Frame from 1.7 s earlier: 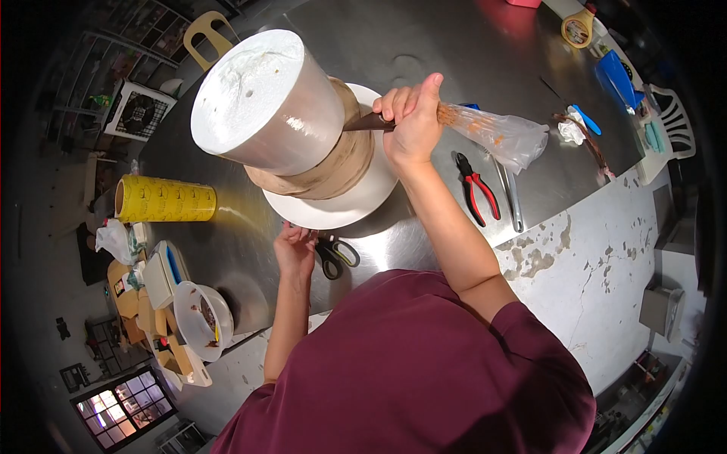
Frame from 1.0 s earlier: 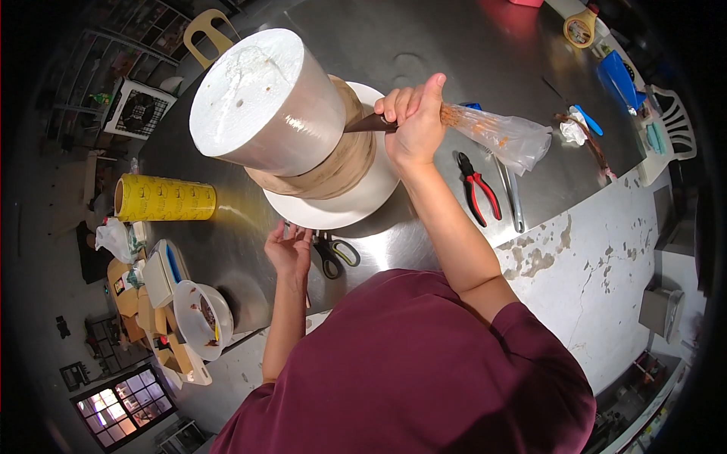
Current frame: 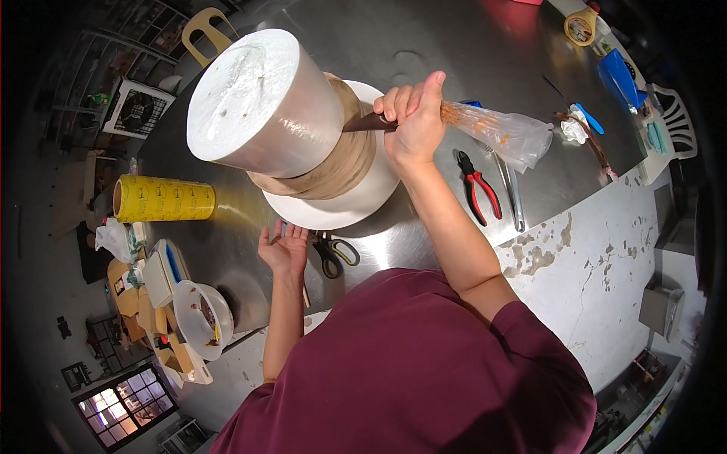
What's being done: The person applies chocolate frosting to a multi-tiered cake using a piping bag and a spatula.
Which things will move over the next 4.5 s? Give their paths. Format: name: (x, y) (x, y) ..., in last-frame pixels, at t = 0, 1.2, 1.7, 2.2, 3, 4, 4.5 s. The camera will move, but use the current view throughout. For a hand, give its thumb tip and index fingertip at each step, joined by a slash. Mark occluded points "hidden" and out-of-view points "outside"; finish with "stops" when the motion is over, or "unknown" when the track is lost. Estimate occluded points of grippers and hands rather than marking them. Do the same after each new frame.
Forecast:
left hand: (266, 226)/(281, 218) (267, 227)/(285, 218) (271, 228)/(288, 217) (274, 226)/(295, 213) (281, 229)/(303, 217) (265, 234)/(282, 221) (278, 235)/(297, 223)

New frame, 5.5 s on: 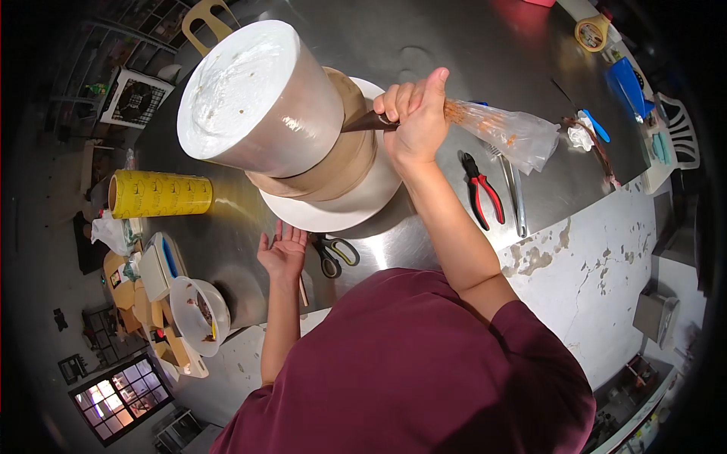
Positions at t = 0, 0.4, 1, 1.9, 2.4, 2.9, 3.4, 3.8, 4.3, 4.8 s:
piping bag of chocolate frosting: (459, 112) hidden hidden hidden (458, 114) (460, 115) (476, 123) (492, 139) (510, 164) (507, 179)
left hand: (264, 232)/(282, 217) (265, 231)/(282, 220) (272, 229)/(290, 219) (267, 227)/(286, 216) (270, 226)/(292, 214) (264, 227)/(284, 214) (263, 228)/(283, 215) (269, 231)/(287, 217) (274, 237)/(291, 225) (286, 237)/(298, 226)

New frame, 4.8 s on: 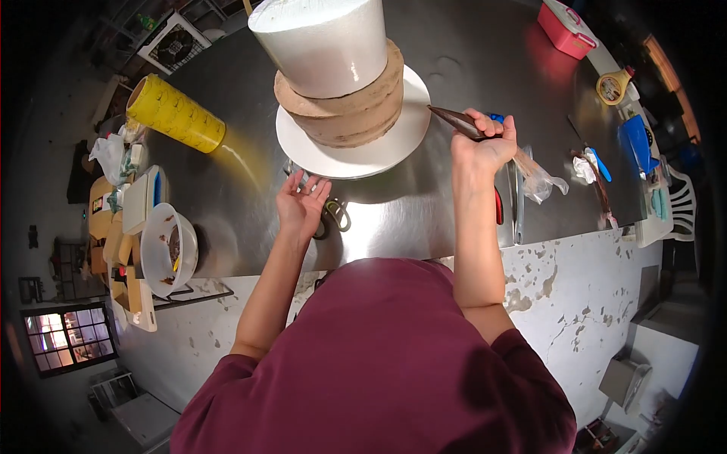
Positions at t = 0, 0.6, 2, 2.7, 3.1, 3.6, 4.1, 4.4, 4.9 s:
piping bag of chocolate frosting: (519, 155) (511, 144) (520, 114) (512, 108) (511, 107) (514, 104) (487, 89) (481, 86) (476, 81)
two-tier white and brown cake on a round board: (338, 77) (338, 81) (332, 63) (333, 56) (331, 53) (335, 49) (346, 30) (340, 28) hidden
left hand: (291, 175)/(305, 171) (295, 179)/(300, 177) (332, 2)/outside (338, 5)/outside (339, 3)/outside (337, 5)/outside outside (328, 9)/outside unknown
right hand: (508, 122)/(498, 135) (497, 105)/(487, 124) (503, 81)/(496, 98) (494, 76)/(489, 94) (491, 76)/(486, 95) (497, 74)/(487, 90) (477, 57)/(458, 81) (473, 55)/(452, 81) (465, 51)/(447, 78)

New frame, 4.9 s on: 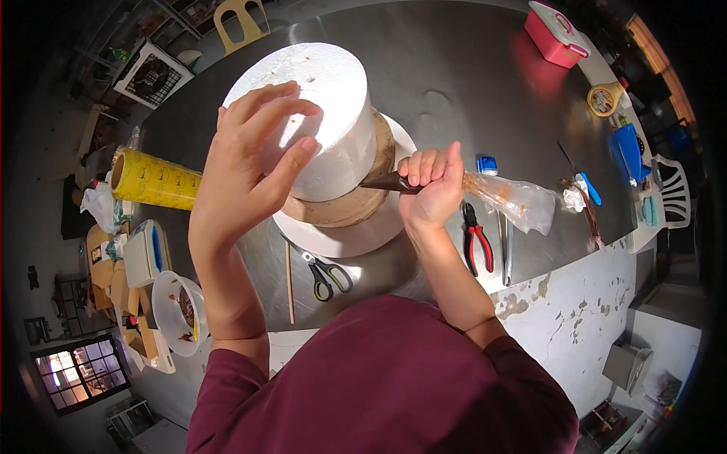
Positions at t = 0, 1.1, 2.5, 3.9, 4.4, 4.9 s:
piping bag of chocolate frosting: (471, 183) (473, 174) (475, 171) hidden (477, 170) (478, 169)

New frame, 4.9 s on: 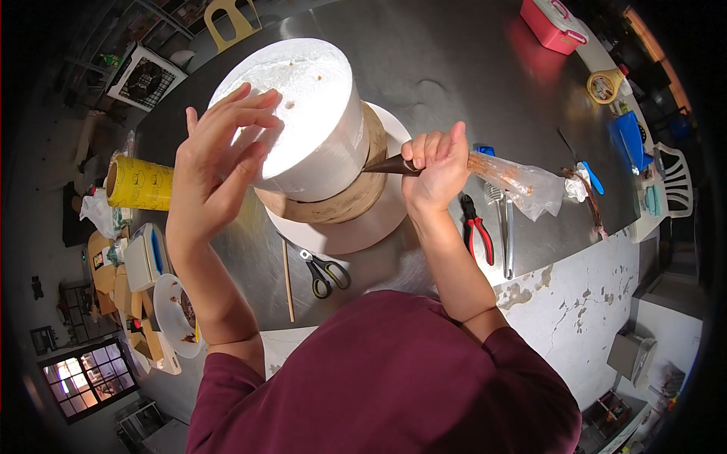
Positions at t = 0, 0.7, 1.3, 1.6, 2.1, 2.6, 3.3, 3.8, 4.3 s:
piping bag of chocolate frosting: (474, 162) (507, 181) (487, 169) (480, 169) stops
two-tier white and brown cake on a round board: (314, 162) (340, 155) (361, 147) (353, 147) (342, 151) stops
left hand: (253, 149)/(271, 127) (291, 116)/(285, 93) (321, 113)/(324, 69) (316, 121)/(320, 76) (314, 124)/(317, 81) (317, 126)/(315, 82) (307, 131)/(314, 92) (320, 134)/(313, 98) (306, 150)/(308, 107)
right hand: (466, 124)/(446, 161) (506, 145)/(485, 169) (478, 131)/(459, 162) (470, 129)/(450, 162) (467, 135)/(445, 170) (468, 132)/(446, 167) stops

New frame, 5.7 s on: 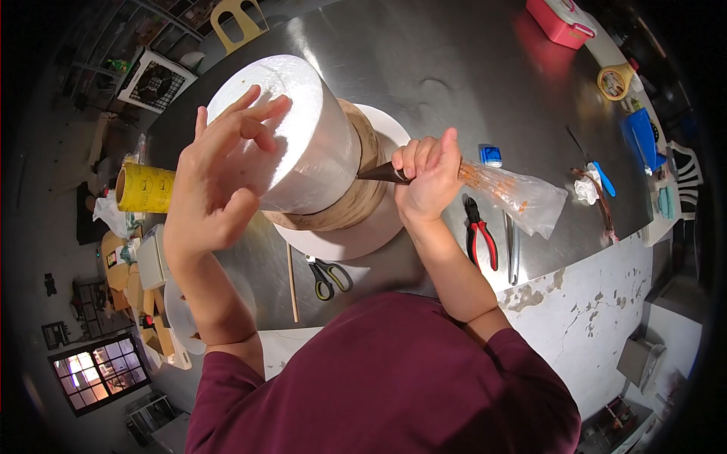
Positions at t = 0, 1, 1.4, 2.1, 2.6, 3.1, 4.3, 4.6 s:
piping bag of chocolate frosting: (468, 174) (462, 183) (464, 180) (481, 184) (499, 183) (505, 184) (552, 202) (570, 209)
two-tier white and brown cake on a round board: (316, 166) (316, 167) (315, 167) (316, 167) (326, 165) (325, 163) (321, 183) (327, 188)
left hand: (237, 199)/(261, 148) (234, 201)/(265, 146) (233, 201)/(264, 146) (234, 205)/(269, 141) (238, 198)/(270, 150) (258, 156)/(267, 153) (250, 176)/(256, 132) (245, 161)/(250, 130)
right hand: (458, 130)/(436, 171) (449, 139)/(430, 182) (453, 137)/(429, 178) (478, 139)/(451, 173) (496, 143)/(472, 174) (502, 144)/(479, 175) (537, 162)/(534, 194) (552, 171)/(551, 201)

